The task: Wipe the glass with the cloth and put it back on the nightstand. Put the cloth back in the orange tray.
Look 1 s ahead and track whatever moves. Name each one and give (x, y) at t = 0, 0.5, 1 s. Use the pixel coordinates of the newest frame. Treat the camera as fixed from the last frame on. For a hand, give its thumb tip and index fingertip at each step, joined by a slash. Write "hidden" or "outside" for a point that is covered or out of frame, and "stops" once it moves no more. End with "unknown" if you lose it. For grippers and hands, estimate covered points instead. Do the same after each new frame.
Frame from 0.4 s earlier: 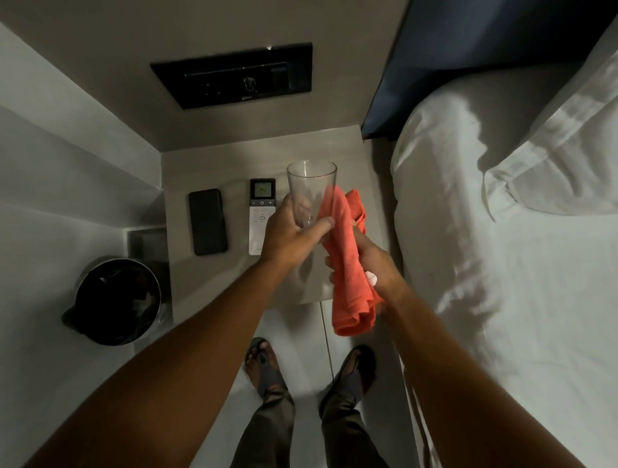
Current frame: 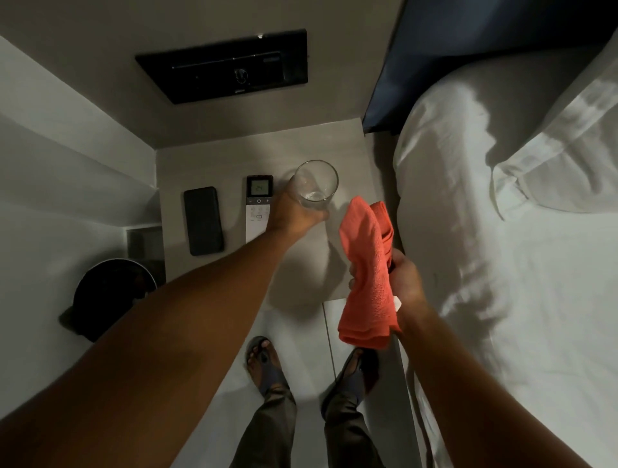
folded orange cloth: (368, 273) (351, 266) (484, 298)
left hand: (331, 212)/(310, 187) (326, 217)/(310, 212) (501, 316)/(490, 280)
right hand: (377, 259)/(363, 261) (358, 251)/(348, 248) (548, 296)/(547, 273)

